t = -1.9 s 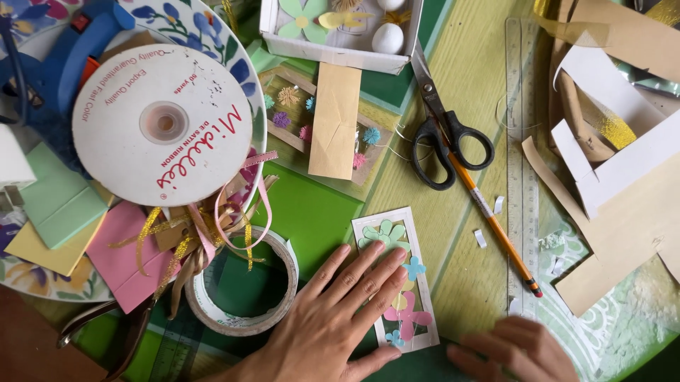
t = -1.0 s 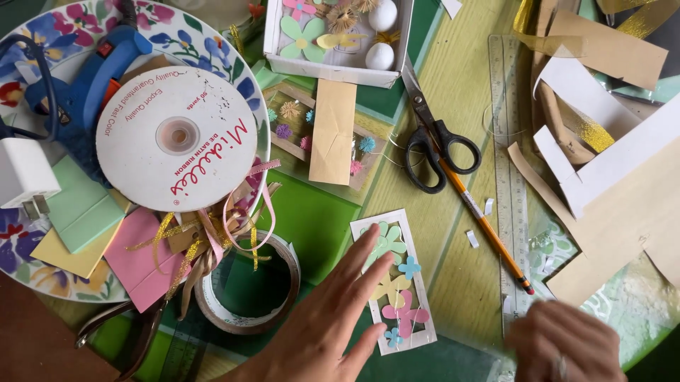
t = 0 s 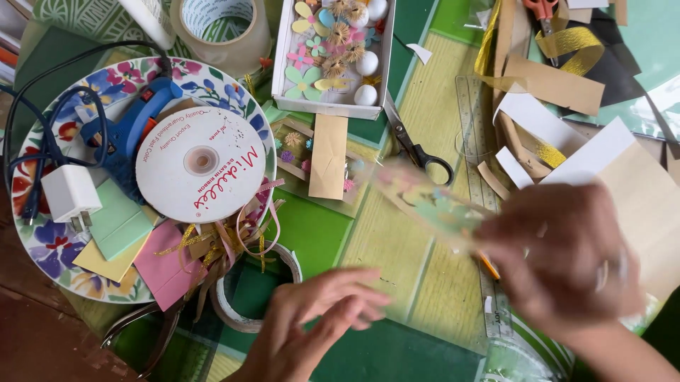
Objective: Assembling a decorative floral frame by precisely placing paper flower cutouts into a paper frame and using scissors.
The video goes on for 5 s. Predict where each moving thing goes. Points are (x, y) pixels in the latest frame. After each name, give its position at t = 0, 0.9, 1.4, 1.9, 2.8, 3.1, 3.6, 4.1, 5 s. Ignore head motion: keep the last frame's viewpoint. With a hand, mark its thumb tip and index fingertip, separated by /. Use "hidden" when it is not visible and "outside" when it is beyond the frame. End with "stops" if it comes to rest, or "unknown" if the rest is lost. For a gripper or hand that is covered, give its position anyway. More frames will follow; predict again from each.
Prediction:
paper frame with flower cutouts: (438, 210) (409, 204) (405, 239) (415, 251) (418, 253) (417, 256) (417, 259) (411, 288) (414, 264)
left hand: (356, 304)/(382, 276) (390, 245)/(400, 226) (398, 251)/(413, 227) (409, 257)/(420, 246) (414, 259)/(420, 265) (411, 258)/(404, 283) (413, 261)/(415, 278) (395, 245)/(405, 245) (403, 248)/(381, 287)
right hand: (501, 234)/(481, 232) (422, 230)/(414, 221) (424, 236)/(418, 229) (442, 223)/(442, 221) (454, 210)/(449, 205) (502, 177)/(504, 182) (467, 199)/(444, 197) (423, 236)/(412, 240) (439, 214)/(430, 224)

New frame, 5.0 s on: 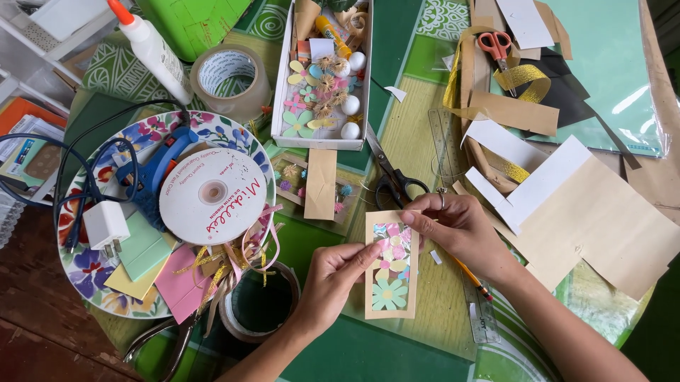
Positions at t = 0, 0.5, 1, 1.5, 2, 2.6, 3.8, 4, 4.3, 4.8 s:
paper frame with flower cutouts: (391, 264) (414, 208) (385, 186) (375, 203) (366, 222) (369, 233) (356, 249) (355, 264) (345, 312) (349, 310)
black-handled scissors: (390, 176) (390, 176) (390, 176) (390, 176) (390, 176) (390, 176) (390, 176) (390, 176) (387, 178) (404, 171)
orange pencil: (463, 267) (463, 267) (463, 267) (463, 267) (463, 267) (463, 267) (463, 267) (463, 267) (463, 267) (415, 255)
left hand: (378, 250)/(362, 284) (391, 274)/(398, 249) (369, 244)/(375, 232) (360, 239)/(361, 222) (344, 233)/(348, 219) (376, 253)/(378, 231) (375, 259)/(357, 285) (366, 276)/(365, 279) (354, 346)/(358, 347) (365, 339)/(359, 331)
right hand: (406, 218)/(401, 229) (449, 176)/(445, 183) (401, 222)/(392, 220) (398, 224)/(388, 226) (397, 228)/(393, 245) (393, 236)/(390, 243) (409, 226)/(404, 219) (454, 181)/(446, 181) (392, 213)/(402, 187) (422, 186)/(425, 165)

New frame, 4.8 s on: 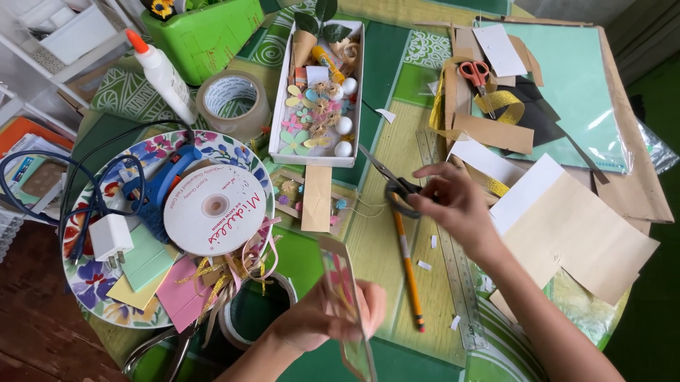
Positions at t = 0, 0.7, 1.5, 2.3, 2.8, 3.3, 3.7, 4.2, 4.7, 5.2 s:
paper frame with flower cutouts: (346, 310) (307, 261) (303, 258) (294, 247) (292, 246) (295, 249) (338, 254) (351, 319) (358, 321) (341, 308)
black-handled scissors: (395, 184) (356, 274) (369, 286) (367, 283) (369, 280) (378, 261) (419, 188) (409, 197) stops
orange pencil: (407, 261) (344, 248) stops
left hand: (362, 336)/(356, 331) (327, 267)/(330, 265) (323, 258)/(321, 277) (321, 252)/(320, 268) (322, 252)/(317, 264) (326, 254)/(324, 267) (347, 260)/(337, 285) (372, 301)/(375, 289) (365, 331)/(369, 327) (344, 294)/(344, 290)
right hand: (412, 198)/(415, 179) (364, 331)/(345, 267) (369, 320)/(356, 272) (367, 310)/(352, 271) (367, 309)/(353, 267) (370, 291)/(360, 253) (426, 213)/(429, 184) (419, 211)/(418, 203) (420, 232)/(410, 222) (391, 357)/(397, 358)

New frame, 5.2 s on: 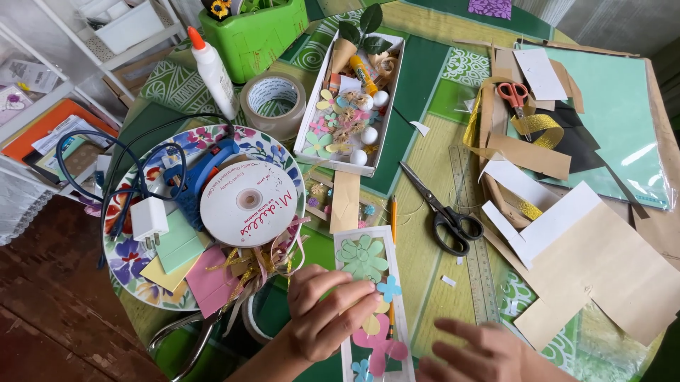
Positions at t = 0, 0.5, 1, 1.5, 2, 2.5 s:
paper frame with flower cutouts: (374, 313) (372, 308) (394, 286) (394, 291) (389, 294) (389, 284)
left hand: (379, 300)/(378, 295) (370, 296)/(375, 292) (409, 296)/(403, 278) (372, 256)/(382, 256) (373, 254)/(381, 269) (360, 242)/(356, 272)
right hand: (412, 370)/(418, 371) (395, 371)/(390, 345) (424, 269)/(419, 260) (418, 264)/(413, 274) (406, 271)/(399, 284) (390, 292)/(433, 305)

